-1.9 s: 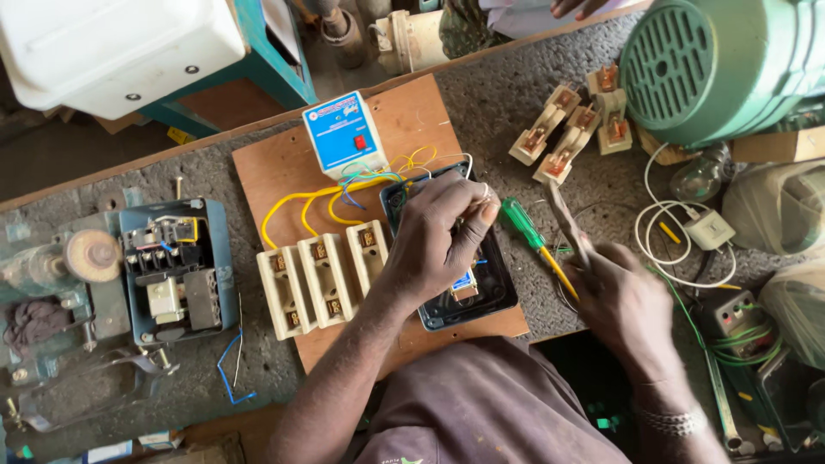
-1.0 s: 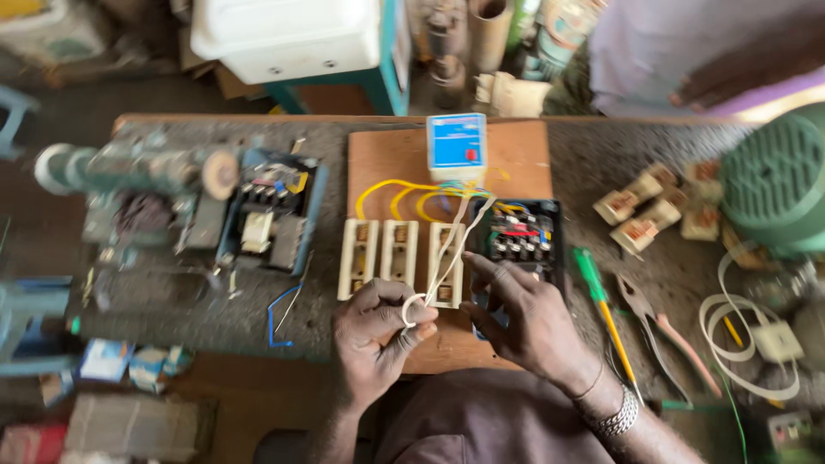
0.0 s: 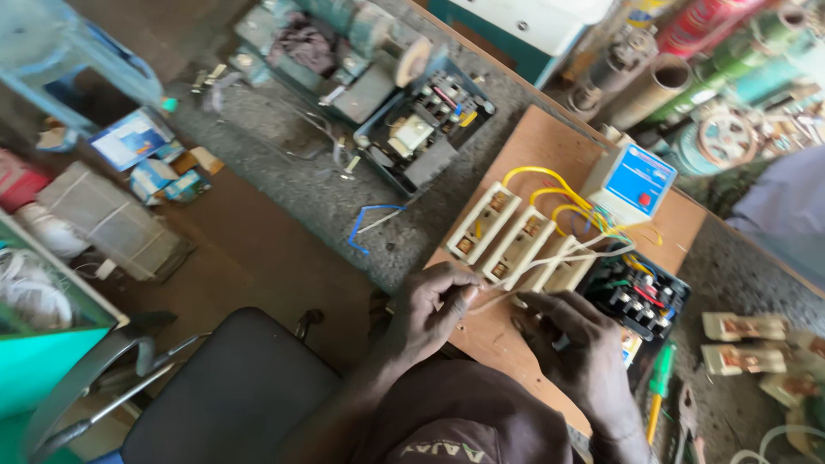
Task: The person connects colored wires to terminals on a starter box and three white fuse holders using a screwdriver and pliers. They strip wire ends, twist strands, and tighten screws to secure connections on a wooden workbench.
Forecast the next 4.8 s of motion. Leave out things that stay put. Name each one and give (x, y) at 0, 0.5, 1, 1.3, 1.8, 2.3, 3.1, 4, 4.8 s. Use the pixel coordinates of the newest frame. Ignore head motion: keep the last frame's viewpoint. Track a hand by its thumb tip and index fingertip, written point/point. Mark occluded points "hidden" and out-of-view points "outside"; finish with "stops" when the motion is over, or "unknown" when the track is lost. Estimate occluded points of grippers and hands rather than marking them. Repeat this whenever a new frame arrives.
left hand: (476, 290)/(480, 287) (498, 322)/(496, 314) (512, 321)/(513, 303) (515, 320)/(514, 309) (508, 317)/(507, 309) (513, 321)/(513, 311) (518, 321)/(519, 315) (514, 322)/(516, 315) (521, 324)/(521, 314)
right hand: (517, 325)/(521, 297) (515, 325)/(518, 316) (526, 316)/(529, 312) (533, 322)/(538, 319) (526, 322)/(533, 306) (523, 338)/(542, 314) (535, 326)/(539, 321) (530, 331)/(532, 319) (533, 325)/(537, 319)

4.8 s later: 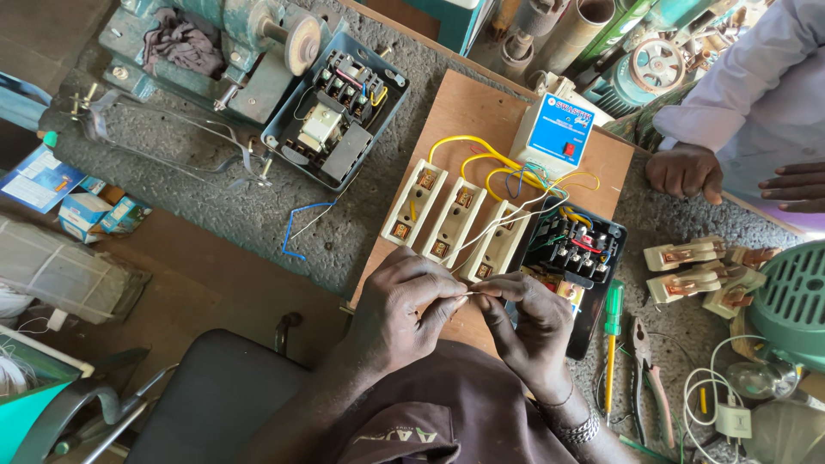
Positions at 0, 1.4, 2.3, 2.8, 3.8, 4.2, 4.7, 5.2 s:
pair of white wires: (480, 240) (484, 244) (471, 224) (467, 224) (508, 233) (501, 228) stops
left hand: (463, 298)/(460, 288) (471, 311)/(472, 306) (419, 249)/(417, 247) (401, 253)/(404, 250) (497, 292)/(494, 285) (490, 290)/(489, 283) stops
right hand: (478, 295)/(480, 289) (493, 303)/(487, 301) (451, 306)/(431, 294) (458, 305)/(453, 291) (517, 295)/(516, 280) (505, 290)/(501, 299) (512, 299)/(510, 293) (499, 303)/(511, 282)

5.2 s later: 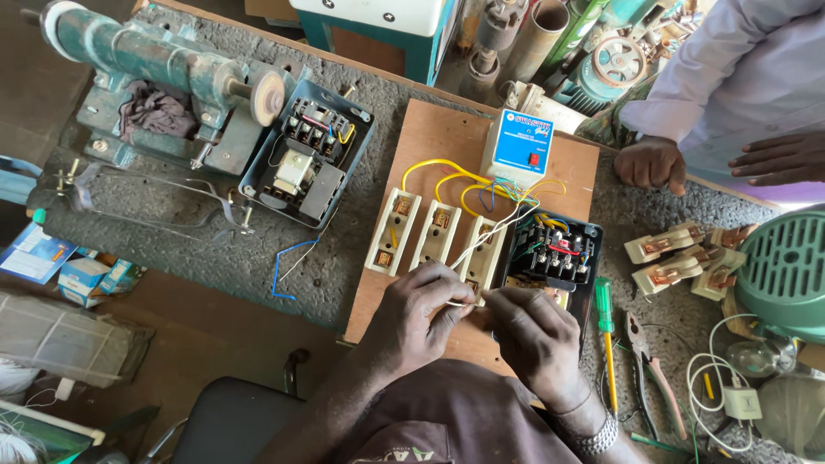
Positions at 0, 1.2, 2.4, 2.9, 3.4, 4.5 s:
left hand: (468, 306)/(466, 298) (453, 300)/(452, 294) (457, 299)/(454, 295) stops
right hand: (484, 318)/(492, 296) (533, 296)/(595, 255) (487, 324)/(505, 288) (499, 314)/(496, 303) (483, 316)/(499, 289) (489, 303)/(490, 296)

